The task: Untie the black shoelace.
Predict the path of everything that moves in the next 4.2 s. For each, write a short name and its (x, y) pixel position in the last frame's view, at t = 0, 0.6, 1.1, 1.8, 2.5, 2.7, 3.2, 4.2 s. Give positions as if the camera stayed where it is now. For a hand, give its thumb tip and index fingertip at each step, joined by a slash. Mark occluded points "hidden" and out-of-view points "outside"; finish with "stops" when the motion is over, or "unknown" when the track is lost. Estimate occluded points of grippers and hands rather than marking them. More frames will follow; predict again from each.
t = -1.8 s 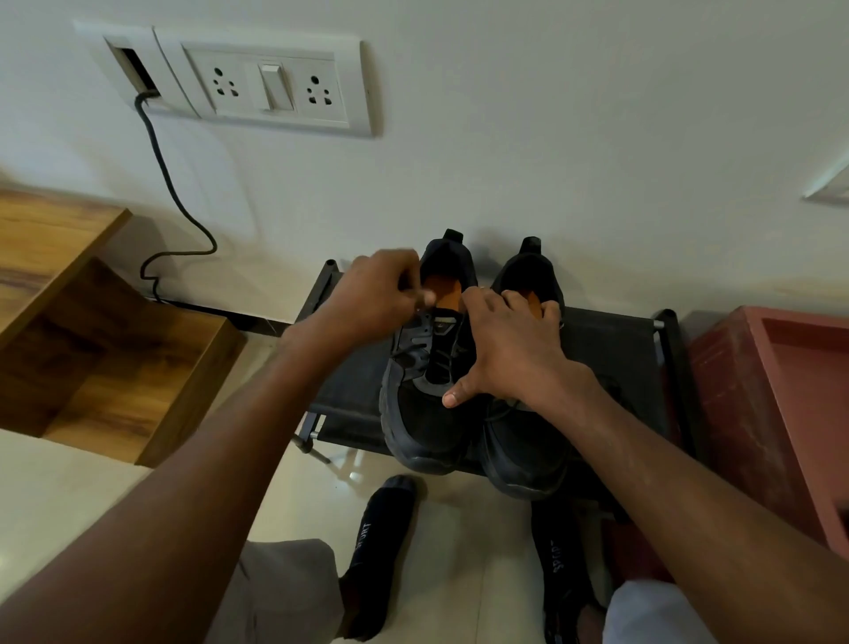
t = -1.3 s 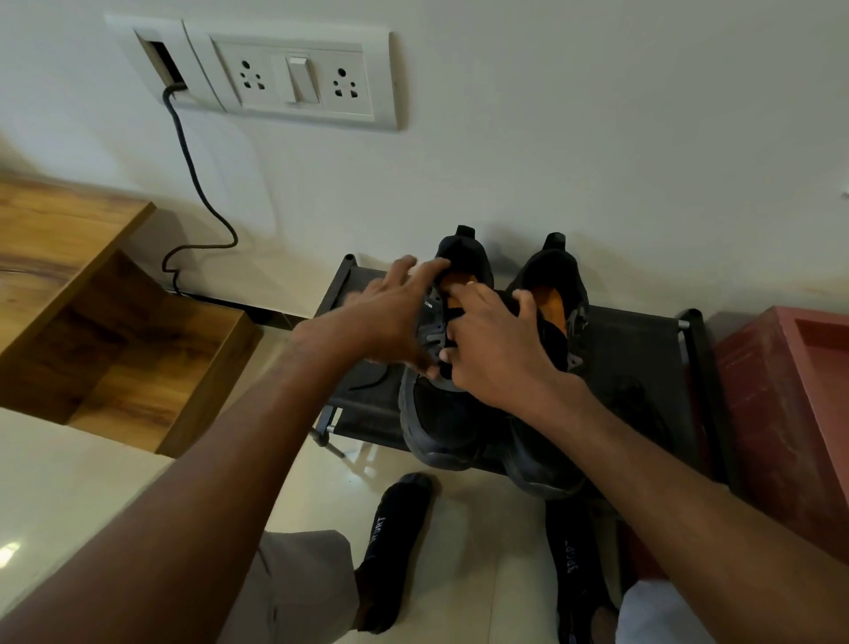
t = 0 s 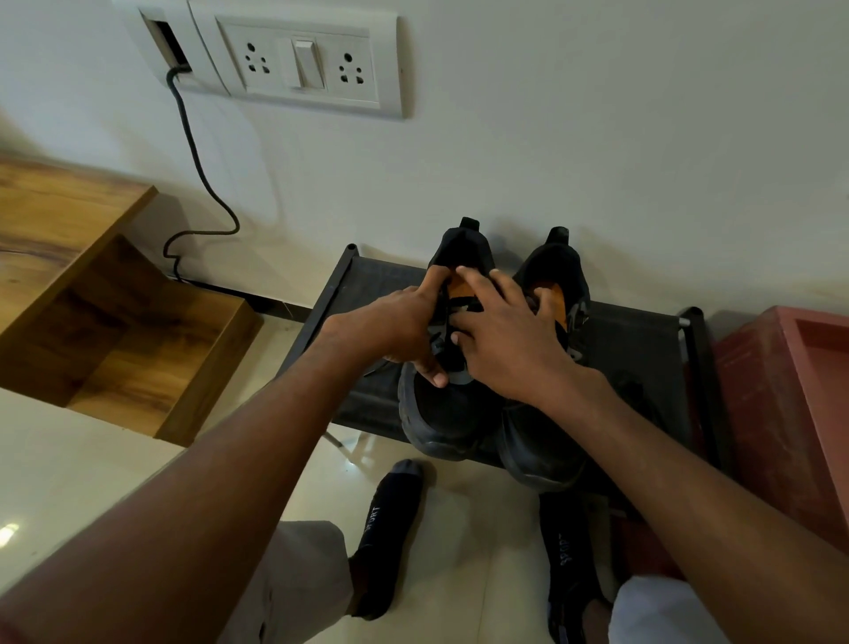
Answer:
black shoelace: (451, 339) (494, 277) (470, 295) (486, 273) (484, 310) (510, 313) (458, 333) (448, 335)
left hand: (441, 385)/(451, 271) (439, 384)/(448, 273) (439, 386)/(447, 276) (439, 386)/(448, 273) (437, 383)/(446, 271) (442, 379)/(452, 275) (462, 345)/(460, 337) (458, 317)/(443, 321)
right hand: (453, 335)/(447, 330) (494, 250)/(484, 258) (500, 264)/(488, 271) (466, 262)/(471, 251) (520, 250)/(512, 259) (546, 221)/(532, 249) (479, 345)/(476, 294) (449, 380)/(477, 273)

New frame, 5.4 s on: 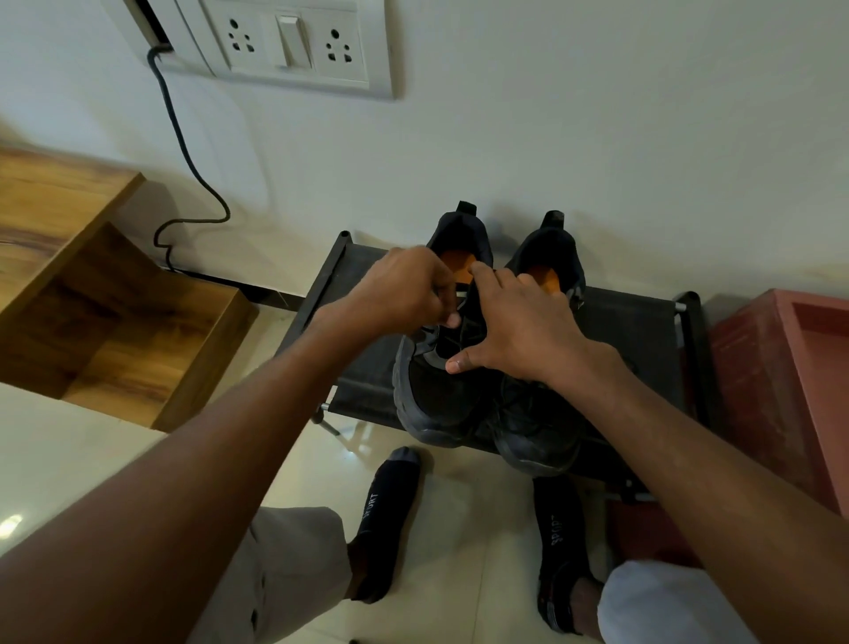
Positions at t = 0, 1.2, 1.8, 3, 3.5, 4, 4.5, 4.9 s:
black shoelace: (444, 332) (372, 291) (443, 331) (461, 316) (456, 325) (448, 324) (471, 319) (487, 289)
left hand: (457, 320)/(448, 316) (367, 224)/(364, 239) (434, 389)/(453, 258) stops
right hand: (444, 367)/(474, 261) (446, 366)/(480, 267) (444, 330)/(444, 327) (467, 280)/(464, 281) (463, 304)/(454, 299) (438, 310)/(449, 308) (476, 320)/(483, 313) (495, 230)/(486, 243)

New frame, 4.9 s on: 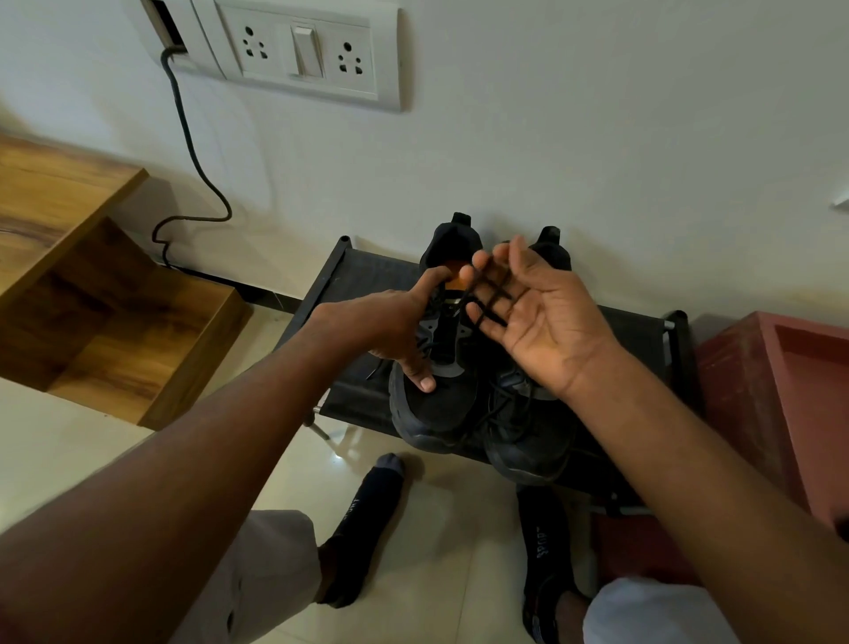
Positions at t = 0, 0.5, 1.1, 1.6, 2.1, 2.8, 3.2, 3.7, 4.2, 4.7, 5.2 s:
black shoelace: (486, 299) (459, 337) (455, 318) (471, 312) (463, 318) (487, 304) (469, 313) (481, 310) (458, 358) (442, 337) (442, 338)
left hand: (426, 390)/(447, 270) (427, 391)/(448, 269) (428, 392)/(448, 268) (427, 390)/(448, 270) (430, 391)/(450, 270) (430, 392)/(450, 271) (430, 389)/(445, 277) (431, 381)/(446, 315) (453, 356)/(441, 347) (440, 329)/(427, 335) (446, 322)/(434, 329)
right hand: (495, 242)/(486, 255) (464, 342)/(463, 328) (443, 333)/(452, 296) (484, 302)/(475, 293) (463, 330)/(454, 293) (467, 287)/(479, 281) (468, 313)/(478, 319) (491, 301)/(501, 313) (474, 361)/(486, 353) (451, 409)/(460, 303) (462, 412)/(468, 299)

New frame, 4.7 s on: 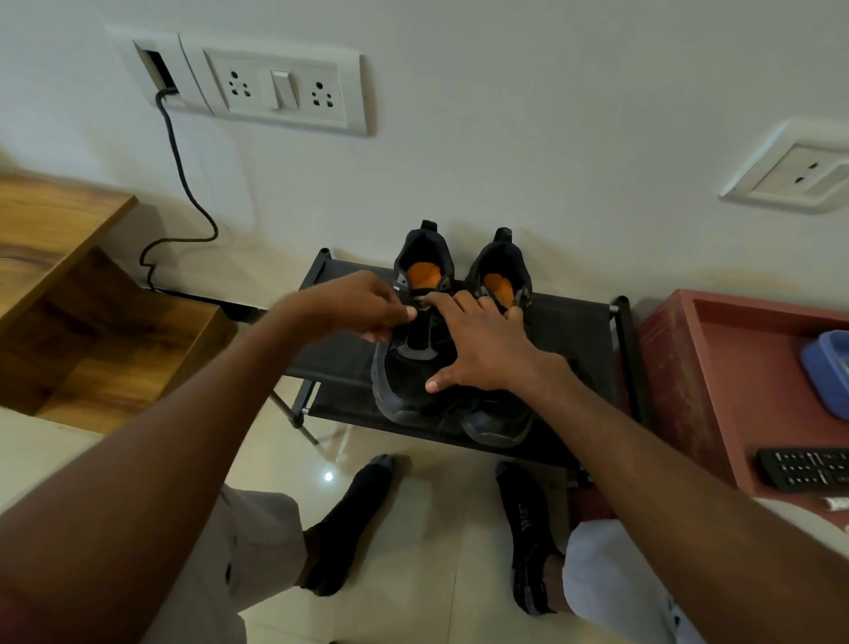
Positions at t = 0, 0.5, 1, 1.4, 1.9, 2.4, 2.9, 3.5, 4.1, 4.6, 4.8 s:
black shoelace: (414, 324) (414, 324) (416, 334) (375, 327) (389, 294) (412, 335) (405, 328) (390, 290) (377, 272) (398, 318) (387, 267)
left hand: (412, 317)/(401, 323) (416, 311)/(406, 316) (423, 329)/(408, 326) (409, 292)/(401, 295) (378, 262)/(380, 270) (416, 336)/(395, 321) (416, 342)/(415, 330) (412, 301)/(403, 299) (387, 239)/(384, 251) (411, 310)/(394, 308) (391, 231)/(379, 245)
right hand: (426, 386)/(428, 296) (436, 388)/(435, 291) (435, 396)/(440, 293) (406, 373)/(422, 284) (403, 362)/(428, 278) (405, 364)/(429, 275) stops

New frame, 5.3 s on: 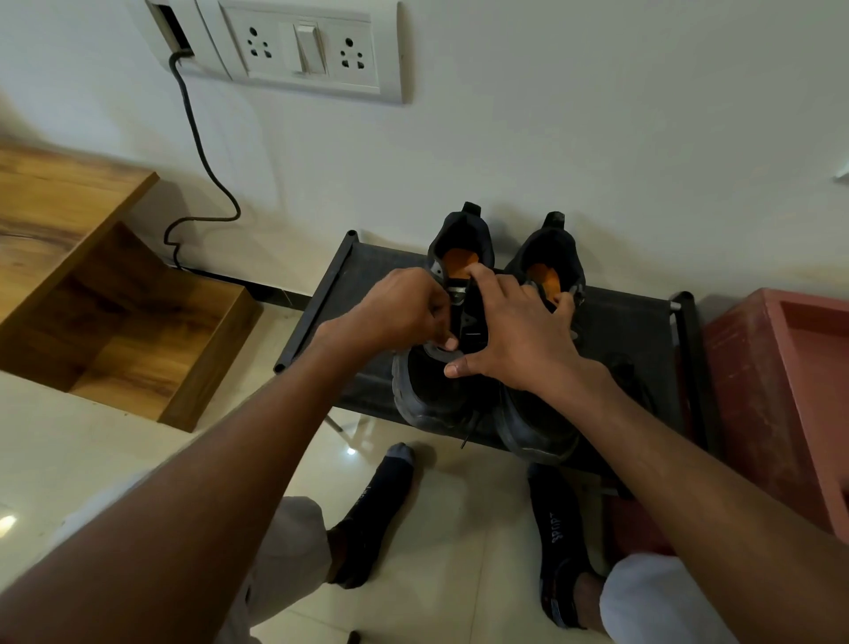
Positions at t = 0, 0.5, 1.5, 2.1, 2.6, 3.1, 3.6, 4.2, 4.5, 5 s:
black shoelace: (451, 337) (372, 323) (587, 205) (492, 290) (502, 291) (533, 239) (489, 307) (549, 244) (598, 180) (558, 237)
left hand: (455, 338)/(438, 330) (407, 304)/(382, 299) (443, 389)/(455, 256) (442, 389)/(455, 258) (442, 388)/(456, 256) (441, 386)/(450, 251) (451, 390)/(454, 253) (450, 383)/(453, 253) (550, 328)/(541, 284) (558, 178)/(582, 170)
right hand: (441, 368)/(472, 263) (450, 361)/(482, 256) (624, 142)/(623, 151) (480, 283)/(480, 285) (473, 314)/(485, 303) (511, 240)/(503, 251) (460, 350)/(476, 331) (544, 258)/(532, 256) (583, 174)/(562, 171) (566, 269)/(552, 270)

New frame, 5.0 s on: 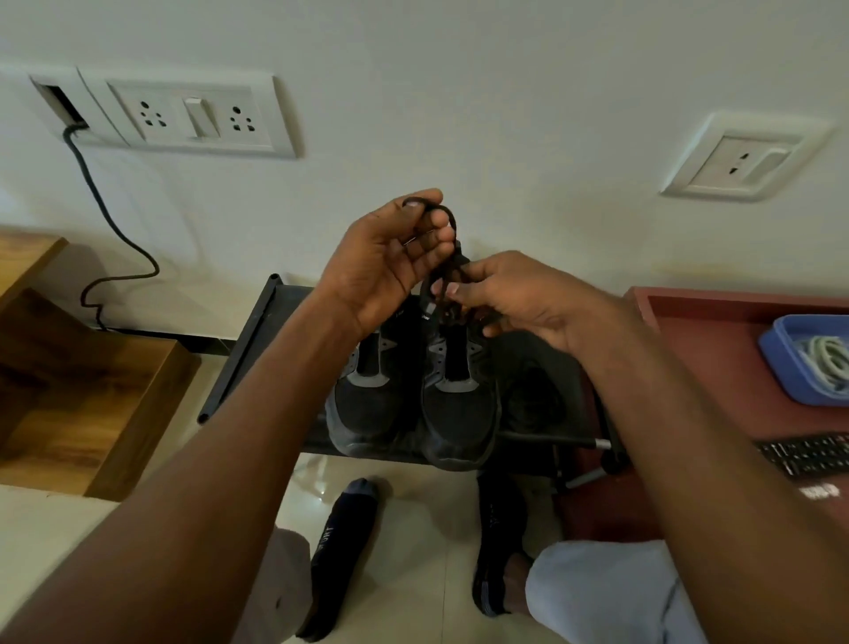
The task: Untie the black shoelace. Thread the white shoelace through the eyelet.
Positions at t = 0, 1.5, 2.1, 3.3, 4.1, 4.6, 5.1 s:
black shoelace: (446, 263) (543, 386) stops
white shoelace: (829, 359) (829, 359) (829, 359) (822, 269) (530, 341) (494, 318) (528, 373)
left hand: (425, 215)/(443, 206) (508, 340)/(510, 280) (790, 389)/(814, 347) (769, 328)/(749, 258) (498, 285)/(488, 312) (426, 296)/(439, 322) (464, 319)/(470, 321)
right hand: (450, 290)/(442, 293) (537, 373)/(525, 334) outside outside/(831, 278) (545, 324)/(554, 305) (506, 295)/(516, 321) (496, 341)/(492, 332)

